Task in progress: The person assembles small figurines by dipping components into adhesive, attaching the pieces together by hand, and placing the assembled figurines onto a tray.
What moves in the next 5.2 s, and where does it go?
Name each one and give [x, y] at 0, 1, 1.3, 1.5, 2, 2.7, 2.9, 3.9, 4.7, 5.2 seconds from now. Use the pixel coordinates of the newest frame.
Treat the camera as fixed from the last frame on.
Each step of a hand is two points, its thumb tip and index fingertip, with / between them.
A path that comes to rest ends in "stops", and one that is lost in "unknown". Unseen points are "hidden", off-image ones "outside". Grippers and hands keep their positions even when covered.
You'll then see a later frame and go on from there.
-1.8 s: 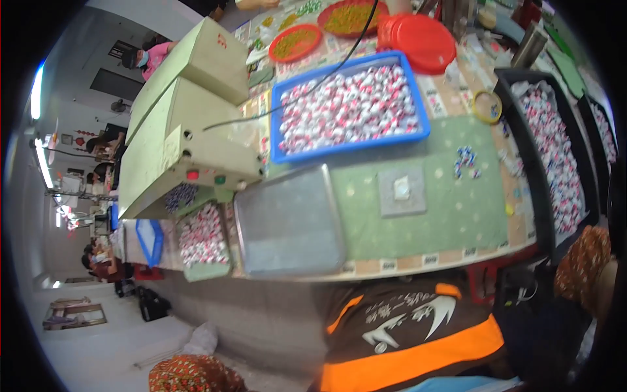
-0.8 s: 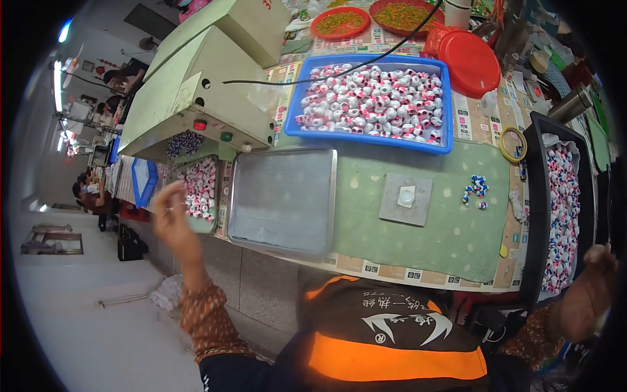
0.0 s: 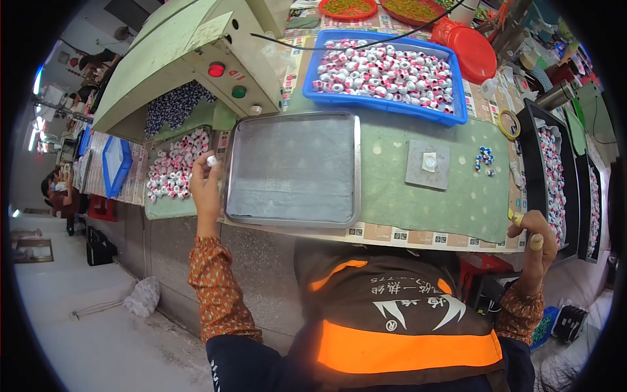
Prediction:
white and pink figurine head: [212, 161] [309, 185] [314, 182] [324, 187] [356, 197] [388, 191] [388, 199] [390, 206] [395, 204] [391, 201]
blue and white figurine body: hidden hidden hidden hidden hidden [472, 183] [455, 196] [452, 191] stops
left hand: [216, 165]/[212, 156] [308, 196]/[313, 177] [316, 192]/[317, 172] [324, 197]/[327, 176] [359, 207]/[359, 186] [391, 201]/[394, 181] [392, 202]/[398, 194] [393, 208]/[401, 201] [394, 206]/[398, 192] [390, 203]/[393, 194]
right hand: [538, 237]/[521, 221] [458, 232]/[450, 229] [487, 186]/[485, 180] [506, 184]/[507, 178] [493, 178]/[495, 167] [477, 189]/[480, 176] [455, 204]/[459, 193] [460, 207]/[455, 193] [458, 201]/[461, 187] [463, 203]/[460, 187]

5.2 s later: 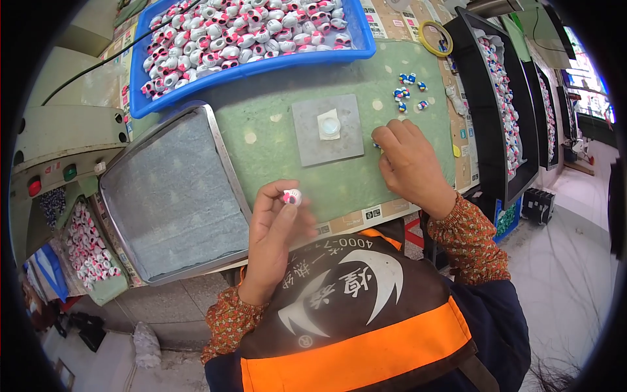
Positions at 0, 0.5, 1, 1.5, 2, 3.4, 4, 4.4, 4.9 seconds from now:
blue and white figurine body: [376, 145] hidden hidden hidden [332, 128] [299, 184] [302, 187] [293, 192] [293, 191]
left hand: [291, 205]/[293, 183] [292, 203]/[296, 180] [288, 200]/[299, 184] [294, 199]/[302, 180] [292, 194]/[301, 175] [285, 189]/[298, 171] [292, 189]/[303, 176] [280, 191]/[293, 184] [275, 191]/[287, 185]
right hand: [390, 156]/[382, 140] [392, 156]/[379, 143] [387, 151]/[378, 141] [393, 145]/[383, 136] [353, 129]/[351, 119] [316, 190]/[316, 178] [316, 193]/[314, 185] [307, 194]/[307, 192] [299, 199]/[300, 190]

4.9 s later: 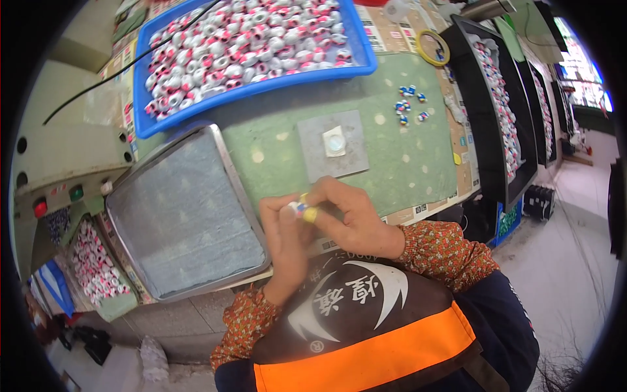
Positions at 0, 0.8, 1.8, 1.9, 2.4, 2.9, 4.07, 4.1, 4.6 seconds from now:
white and pink figurine head: [291, 210] hidden hidden hidden hidden [175, 230] stops
blue and white figurine body: [302, 208] hidden hidden hidden hidden [174, 218] stops
handful of white and pink figurine heads: hidden hidden [253, 40] [255, 42] [240, 28] [275, 110] [251, 154] [251, 154] [233, 172]
left hand: [284, 208]/[295, 202] [206, 193]/[199, 181] [263, 55]/[265, 35] [263, 54]/[263, 33] [255, 36]/[251, 15] [294, 113]/[281, 90] [263, 169]/[257, 140] [262, 171]/[257, 143] [268, 190]/[257, 174]
right hand: [308, 215]/[308, 206] [401, 126]/[411, 122] [406, 141]/[408, 128] [405, 142]/[406, 127] [406, 139]/[407, 125] [407, 137]/[406, 121] [412, 139]/[410, 127] stops

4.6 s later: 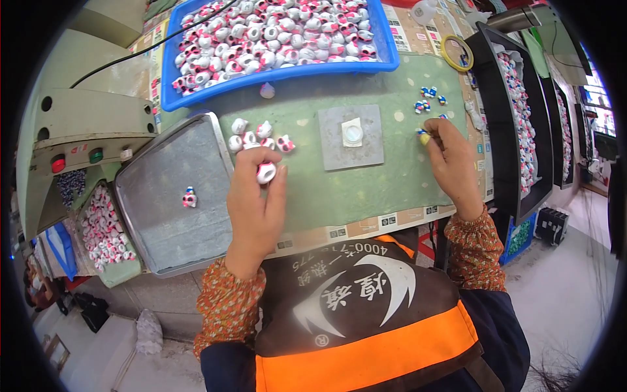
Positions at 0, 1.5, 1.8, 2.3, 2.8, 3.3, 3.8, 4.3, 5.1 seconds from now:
white and pink figurine head: [265, 173] [312, 192] [311, 188] [312, 188] [312, 193] [315, 192] [313, 198] [230, 196] [198, 193]
blue and white figurine body: [420, 131] [358, 134] [345, 157] [326, 186] [322, 192] [324, 192] [322, 198] [244, 199] [206, 188]
left hand: [282, 171]/[274, 156] [292, 185]/[313, 177] [294, 183]/[318, 176] [295, 182]/[318, 170] [301, 192]/[317, 180] [307, 188]/[320, 181] [300, 192]/[314, 192] [213, 189]/[236, 185] [283, 151]/[277, 136]
right hand: [432, 138]/[430, 127] [370, 139]/[367, 128] [353, 162]/[354, 150] [337, 191]/[333, 179] [333, 197]/[332, 190] [331, 196]/[332, 191] [327, 203]/[328, 197] [401, 131]/[402, 125] [421, 129]/[419, 115]

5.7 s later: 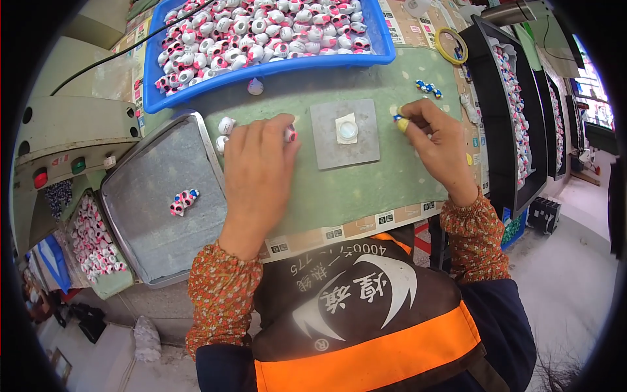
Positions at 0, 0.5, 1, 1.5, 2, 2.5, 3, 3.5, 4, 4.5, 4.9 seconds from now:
white and pink figurine head: [290, 134] [278, 183] [297, 184] [301, 187] [305, 189] [303, 195] [249, 191] [165, 195] stops
blue and white figurine body: [398, 118] [350, 130] [344, 140] [310, 187] [315, 187] [313, 195] [261, 192] [173, 190] stops
white and pink figurine head: hidden hidden hidden hidden hidden hidden hidden hidden hidden [255, 172] [282, 191]
blue and white figurine body: hidden hidden hidden hidden hidden hidden hidden hidden [409, 114] [404, 121] [370, 133]
left hand: [291, 144]/[287, 121] [271, 185]/[288, 165] [275, 176]/[309, 173] [281, 180]/[309, 182] [284, 182]/[309, 184] [292, 190]/[306, 188] [233, 185]/[255, 185] [164, 195]/[157, 188] [264, 169]/[249, 157] [269, 180]/[250, 164] [268, 186]/[279, 177]
right hand: [407, 124]/[406, 112] [366, 135]/[358, 125] [357, 144]/[355, 134] [323, 194]/[324, 183] [325, 194]/[325, 188] [321, 201]/[322, 197] [379, 139]/[379, 134] [432, 115]/[421, 99] [414, 124]/[415, 111] [416, 130]/[412, 118] [381, 136]/[382, 128]

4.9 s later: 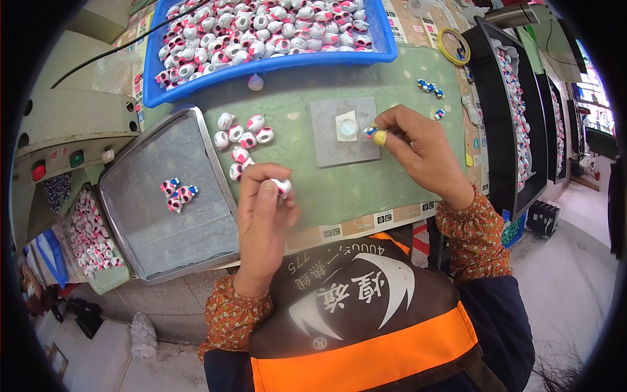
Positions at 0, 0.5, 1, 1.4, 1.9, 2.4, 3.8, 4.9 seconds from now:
white and pink figurine head: [281, 188] [297, 182] [303, 182] [308, 186] [303, 195] [288, 189] [164, 170] [164, 170]
blue and white figurine body: [371, 131] [353, 129] [351, 133] [319, 186] [313, 197] [298, 192] [173, 165] [173, 165]
small translucent glue bottle: [419, 4] [419, 4] [419, 4] [419, 4] [419, 4] [419, 4] [446, 20] [382, 139]
left hand: [266, 183]/[278, 174] [293, 183]/[308, 171] [285, 173]/[313, 166] [289, 179]/[312, 175] [292, 193]/[308, 186] [270, 183]/[292, 179] [275, 214]/[284, 204] [298, 210]/[304, 196]
right hand: [382, 135]/[383, 127] [375, 135]/[367, 127] [366, 135]/[363, 124] [333, 188]/[329, 178] [324, 205]/[321, 195] [311, 198]/[322, 185] [418, 27]/[425, 21] [398, 138]/[391, 127]

